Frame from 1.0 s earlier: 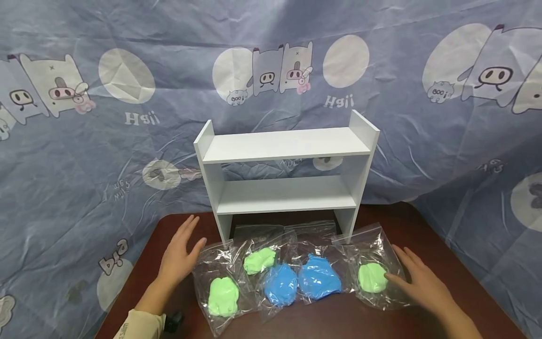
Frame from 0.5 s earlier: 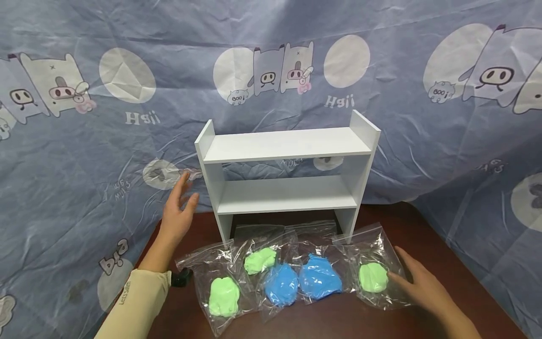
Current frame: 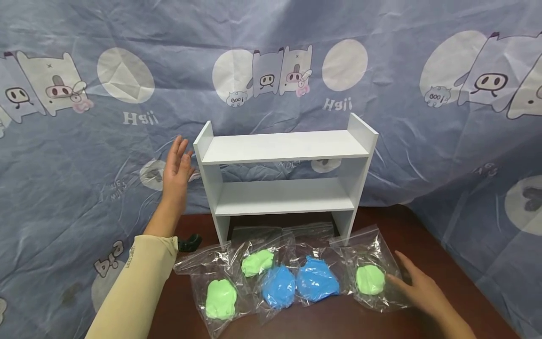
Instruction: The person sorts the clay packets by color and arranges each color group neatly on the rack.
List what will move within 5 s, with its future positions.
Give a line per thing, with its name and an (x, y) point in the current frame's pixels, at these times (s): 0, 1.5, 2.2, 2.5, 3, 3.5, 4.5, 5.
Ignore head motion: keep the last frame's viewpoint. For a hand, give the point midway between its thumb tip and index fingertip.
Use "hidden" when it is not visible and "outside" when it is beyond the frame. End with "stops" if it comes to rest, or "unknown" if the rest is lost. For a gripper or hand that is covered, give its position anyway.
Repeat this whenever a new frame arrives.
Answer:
green clay in clear zip bag: (370, 280) (370, 280) (370, 280) (370, 279) (371, 280) (371, 279) (373, 269) (373, 261)
left hand: (189, 145) (208, 134) (210, 138) stops
right hand: (399, 263) (400, 264) (399, 261) (396, 264) (393, 265) (388, 266) (391, 261) (394, 252)

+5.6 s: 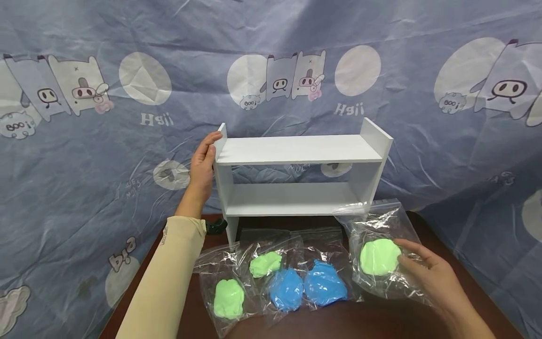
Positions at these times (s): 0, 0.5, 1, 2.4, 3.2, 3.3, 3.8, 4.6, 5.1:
green clay in clear zip bag: (380, 257) (376, 249) (371, 236) (338, 160) (291, 141) (285, 140) (263, 139) (249, 144) (246, 146)
right hand: (402, 249) (401, 242) (398, 229) (367, 153) (316, 134) (310, 133) (285, 132) (267, 136) (262, 139)

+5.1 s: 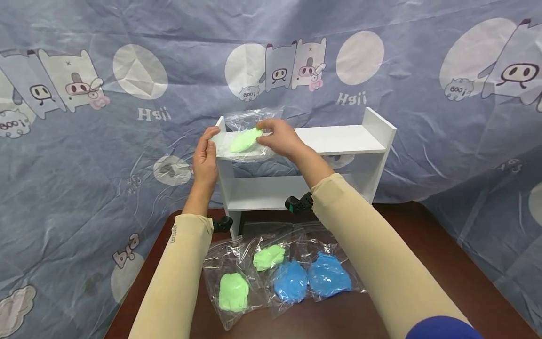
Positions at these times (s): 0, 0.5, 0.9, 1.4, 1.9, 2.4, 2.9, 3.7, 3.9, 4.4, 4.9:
right hand: (262, 132) (271, 127) (280, 123) (291, 120) (326, 111) (367, 114) (398, 116) (391, 125) stops

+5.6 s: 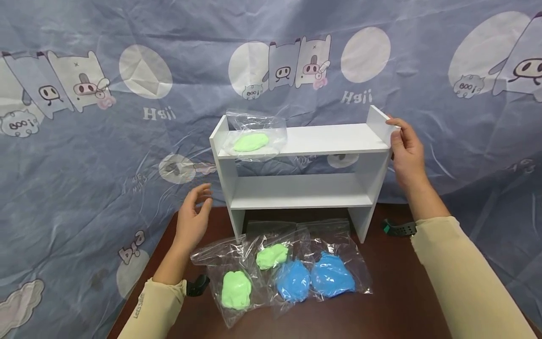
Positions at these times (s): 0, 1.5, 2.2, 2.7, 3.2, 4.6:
green clay in clear zip bag: (236, 289) (236, 289) (237, 287) (238, 286) (239, 282) (226, 281)
left hand: (217, 191) (215, 263) (223, 262) (220, 258) (226, 259) (218, 271)

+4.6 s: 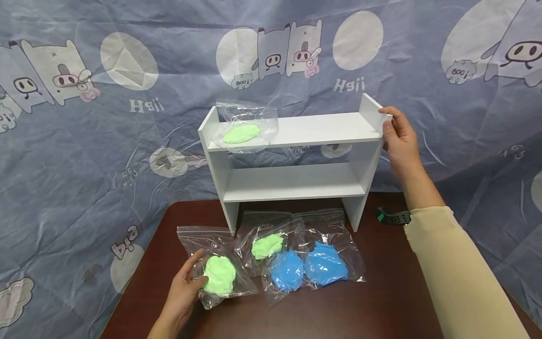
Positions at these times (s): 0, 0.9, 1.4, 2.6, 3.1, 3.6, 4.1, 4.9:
green clay in clear zip bag: (219, 275) (193, 241) (205, 208) (235, 112) (259, 96) (279, 90) (286, 111) (290, 126)
left hand: (212, 264) (176, 231) (187, 195) (215, 98) (245, 82) (267, 76) (279, 97) (288, 106)

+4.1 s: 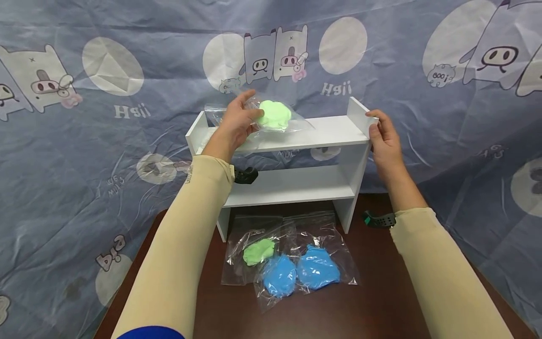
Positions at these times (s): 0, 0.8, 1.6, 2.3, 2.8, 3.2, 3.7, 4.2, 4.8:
green clay in clear zip bag: (274, 115) (278, 130) stops
left hand: (267, 101) (275, 110) (266, 108) (261, 120) (258, 133) (263, 169) (259, 196) (254, 223) (254, 244)

